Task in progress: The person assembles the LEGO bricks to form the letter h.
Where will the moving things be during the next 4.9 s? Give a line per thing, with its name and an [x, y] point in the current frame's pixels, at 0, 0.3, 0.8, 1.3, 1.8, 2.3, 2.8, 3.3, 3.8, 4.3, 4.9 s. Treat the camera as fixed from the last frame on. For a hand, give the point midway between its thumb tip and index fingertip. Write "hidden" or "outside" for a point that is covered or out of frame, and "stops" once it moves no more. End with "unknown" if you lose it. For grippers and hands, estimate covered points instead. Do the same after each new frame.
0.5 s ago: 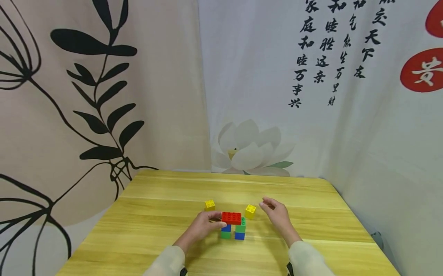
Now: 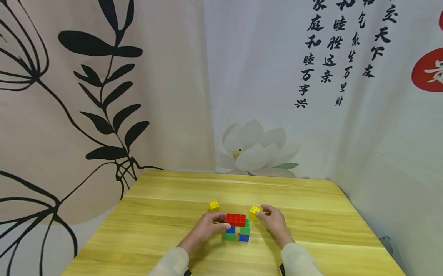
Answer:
yellow square brick: [255, 212] [254, 212] [256, 213] [260, 211] [261, 204] [253, 199] [242, 202] [235, 207] [233, 212] stops
right hand: [255, 209] [253, 210] [254, 212] [257, 209] [258, 203] [251, 196] [239, 200] [233, 204] [229, 208] stops

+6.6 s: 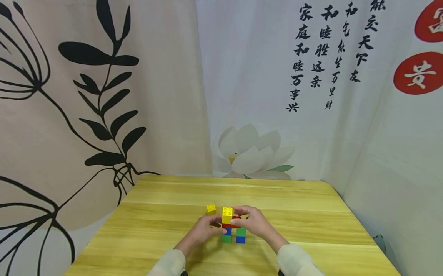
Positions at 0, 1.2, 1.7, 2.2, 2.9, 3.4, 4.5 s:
left hand: [223, 225] [204, 211] [202, 207] [204, 205] [205, 209] [205, 208] [206, 199]
right hand: [227, 214] [240, 219] [238, 222] stops

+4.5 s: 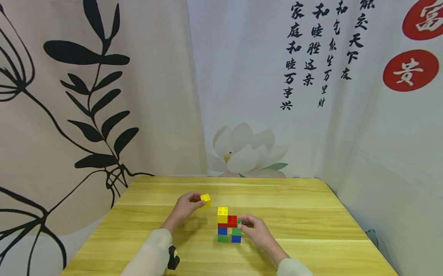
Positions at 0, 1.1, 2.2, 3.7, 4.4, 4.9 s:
yellow square brick: [206, 201] [215, 197] [222, 206] [222, 207] [224, 199] [223, 195]
left hand: [201, 199] [211, 195] [218, 203] [216, 208] stops

